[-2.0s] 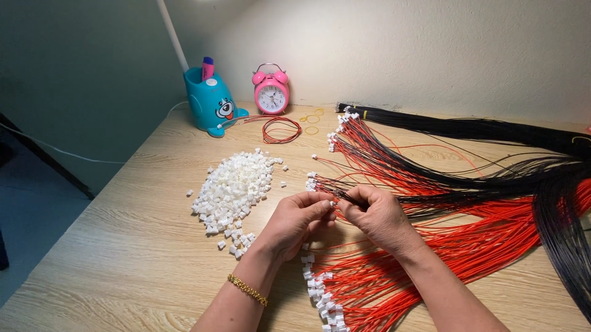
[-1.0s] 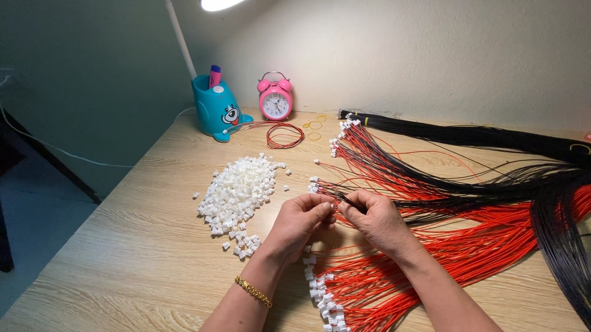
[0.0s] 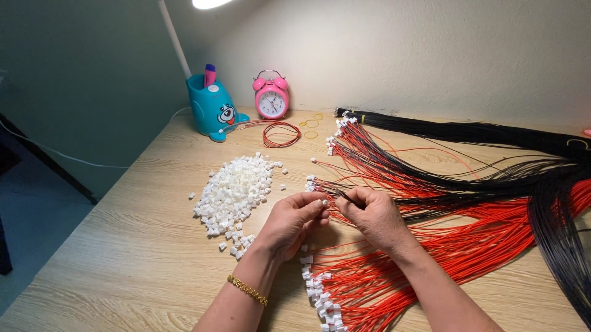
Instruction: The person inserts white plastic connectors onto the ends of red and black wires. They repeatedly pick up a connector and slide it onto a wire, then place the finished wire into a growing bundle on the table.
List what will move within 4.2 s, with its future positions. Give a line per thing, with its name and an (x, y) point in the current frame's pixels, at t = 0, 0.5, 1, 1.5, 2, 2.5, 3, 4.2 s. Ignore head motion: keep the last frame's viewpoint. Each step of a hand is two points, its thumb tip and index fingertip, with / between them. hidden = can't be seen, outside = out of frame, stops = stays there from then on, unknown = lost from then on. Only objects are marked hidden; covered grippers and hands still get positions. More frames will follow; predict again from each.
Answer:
red wire with white connector: (325, 202) (328, 204) (330, 206) (318, 198) (315, 202) (314, 203) (308, 202) (316, 212)
left hand: (323, 202)/(326, 196) (326, 203)/(328, 198) (329, 206)/(331, 200) (318, 200)/(321, 194) (334, 198)/(332, 193) (335, 197)/(331, 195) (330, 205)/(328, 190) (310, 264)/(309, 254)

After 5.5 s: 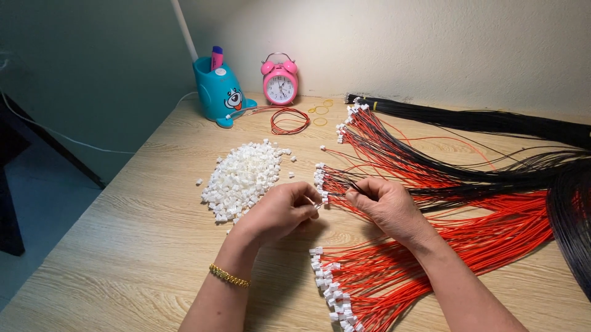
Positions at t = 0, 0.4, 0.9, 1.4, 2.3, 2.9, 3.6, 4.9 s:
bunch of black wires: (361, 191) (361, 195) (359, 196) (360, 192) (361, 191) (359, 195) (348, 187) (349, 188)
small bundle of red and black wires with connectors: (415, 192) (415, 192) (415, 192) (415, 192) (415, 192) (415, 192) (416, 185) (419, 177)
red wire with white connector: (316, 207) (328, 193) (338, 192) (333, 194) (337, 197) (339, 198) (330, 173) hidden
left hand: (314, 214)/(322, 207) (334, 201)/(332, 189) (339, 194)/(339, 183) (333, 194)/(333, 180) (336, 198)/(336, 183) (340, 200)/(338, 185) (325, 167)/(331, 161) (345, 189)/(342, 183)

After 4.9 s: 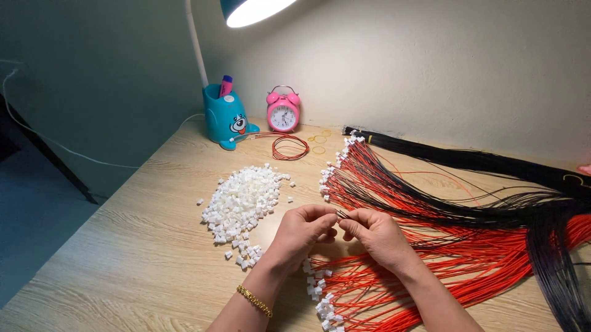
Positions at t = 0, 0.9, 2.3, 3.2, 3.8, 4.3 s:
bunch of black wires: (345, 217) (358, 214) (354, 217) (348, 214) (355, 215) (354, 217)
red wire with white connector: (334, 219) (331, 218) (334, 215) (334, 210) (322, 206) (322, 208)
left hand: (342, 218)/(339, 212) (330, 218)/(334, 208) (333, 208)/(336, 217) (335, 205)/(336, 202) (334, 218)/(333, 220) (304, 260)/(310, 253)

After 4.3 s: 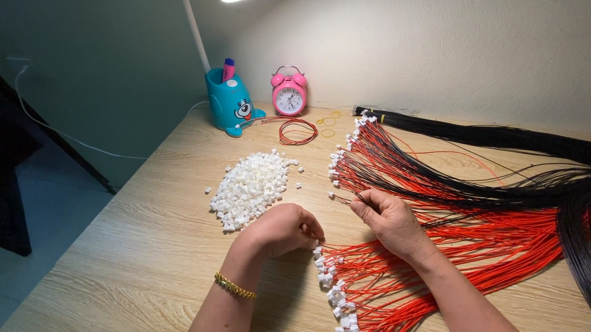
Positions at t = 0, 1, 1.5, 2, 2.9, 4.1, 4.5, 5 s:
bunch of black wires: (365, 202) (364, 203) (367, 202) (364, 200) (349, 203) (359, 199) stops
red wire with white connector: (317, 243) (338, 208) (343, 207) (347, 203) (331, 194) stops
left hand: (314, 247)/(320, 239) (335, 209)/(340, 203) (343, 210)/(344, 203) (343, 206)/(347, 198) (332, 199)/(334, 184) (321, 249)/(322, 247) (323, 249)/(323, 244) (316, 261)/(321, 245)
right hand: (353, 203)/(349, 206) (352, 209)/(351, 213) (354, 207)/(355, 212) (354, 201)/(345, 205) (348, 214)/(342, 213) (354, 202)/(348, 208) stops

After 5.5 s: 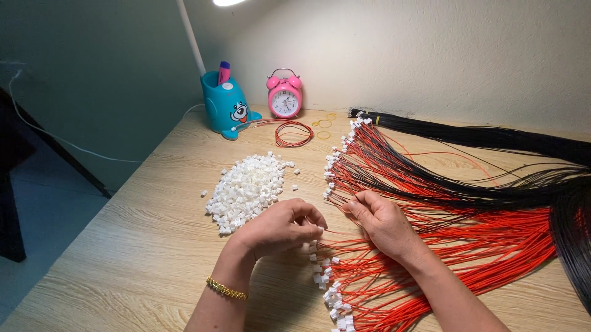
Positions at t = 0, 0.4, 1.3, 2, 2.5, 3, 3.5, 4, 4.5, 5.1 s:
bunch of black wires: (356, 200) (358, 202) (359, 202) (360, 206) (360, 205) (358, 205) (340, 205) (343, 203) (341, 209) (346, 205)
red wire with white connector: (320, 229) (328, 202) (332, 202) (336, 208) (338, 207) (341, 207) (325, 198) (325, 194) stops
left hand: (319, 237)/(324, 230) (328, 204)/(332, 198) (333, 204)/(334, 195) (334, 209)/(335, 201) (334, 209)/(336, 201) (338, 210)/(341, 201) (324, 196)/(329, 191) (327, 213)/(332, 207) (327, 218)/(330, 211) (316, 262)/(316, 248)
right hand: (350, 204)/(343, 209) (349, 202)/(342, 204) (349, 202)/(346, 209) (349, 210)/(352, 218) (348, 210)/(351, 218) (346, 209)/(348, 214) (335, 219)/(330, 205) (337, 217)/(343, 226) (341, 218)/(336, 218) (344, 213)/(340, 217)

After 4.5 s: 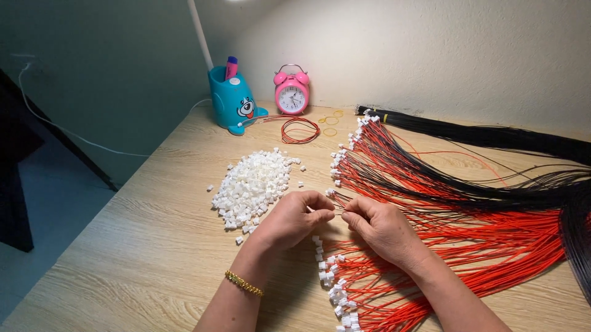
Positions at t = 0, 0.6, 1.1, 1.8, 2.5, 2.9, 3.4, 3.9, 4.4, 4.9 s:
bunch of black wires: (346, 207) (351, 203) (352, 204) (351, 205) (356, 200) stops
red wire with white connector: hidden hidden (317, 242) (330, 247) (335, 207) (335, 204) (334, 199) (339, 201) (343, 200) (346, 201)
left hand: (332, 216)/(335, 209) (320, 259)/(321, 246) (313, 261)/(323, 250) (327, 258)/(328, 246) (337, 218)/(347, 206) (338, 203)/(339, 199) (337, 198)/(336, 196) (341, 201)/(339, 191) (343, 201)/(339, 191) (347, 202)/(346, 193)
right hand: (346, 216)/(341, 217) (350, 211)/(345, 215) (350, 211)/(347, 217) (349, 211)/(346, 217) (351, 202)/(349, 205) (354, 201)/(351, 204) (354, 202)/(352, 203) (350, 200)/(348, 204) (352, 203)/(354, 208) (351, 202)/(349, 206)

